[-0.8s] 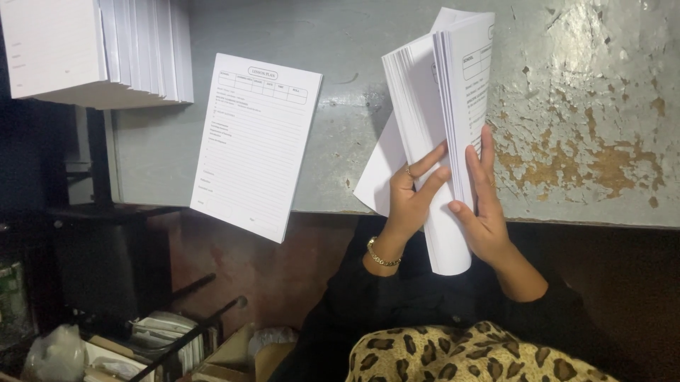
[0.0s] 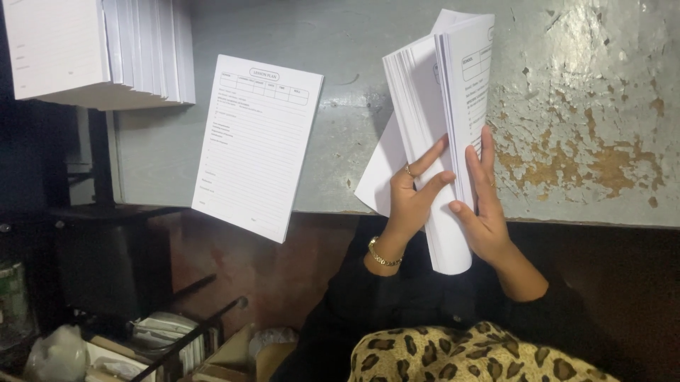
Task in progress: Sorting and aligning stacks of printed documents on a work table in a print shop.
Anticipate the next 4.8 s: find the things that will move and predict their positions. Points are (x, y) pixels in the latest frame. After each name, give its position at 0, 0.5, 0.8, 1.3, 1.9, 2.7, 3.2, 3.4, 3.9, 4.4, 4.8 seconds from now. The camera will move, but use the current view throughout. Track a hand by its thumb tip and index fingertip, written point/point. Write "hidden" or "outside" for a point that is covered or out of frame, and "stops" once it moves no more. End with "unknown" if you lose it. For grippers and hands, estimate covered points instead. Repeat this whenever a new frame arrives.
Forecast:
stack of printed lesson plan forms: (258, 146) (258, 146) (258, 146) (258, 146) (258, 146) (258, 146) (258, 146) (262, 165) (272, 209) (227, 232) (255, 147)
sheaf of white printed forms: (446, 138) (450, 147) (456, 162) (481, 171) (440, 227) (476, 147) (254, 158) (262, 157) (269, 210) (229, 239) (254, 155)
left hand: (454, 174)/(444, 137) (454, 167)/(436, 125) (452, 175)/(390, 120) (410, 229)/(440, 266) (367, 247)/(356, 222) (343, 199)/(349, 183) (231, 208)/(228, 200) (248, 210)/(225, 213) (229, 240)/(221, 231) (163, 287)/(157, 264) (197, 203)/(177, 189)

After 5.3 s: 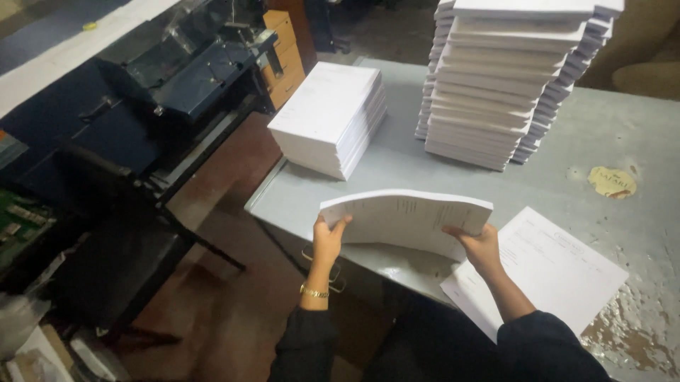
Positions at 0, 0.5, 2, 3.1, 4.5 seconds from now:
stack of printed lesson plan forms: (404, 219) (401, 220) (405, 214) outside hidden
sheaf of white printed forms: (404, 223) (400, 223) (402, 213) outside outside
thin stack of white printed forms: (540, 276) (540, 276) (540, 276) (540, 276) (472, 220)
left hand: (351, 216)/(339, 212) (347, 221)/(340, 217) (352, 238)/(341, 223) outside (405, 201)/(410, 200)
right hand: (447, 229)/(453, 219) (444, 236)/(447, 228) (459, 238)/(463, 228) outside (476, 265)/(484, 258)

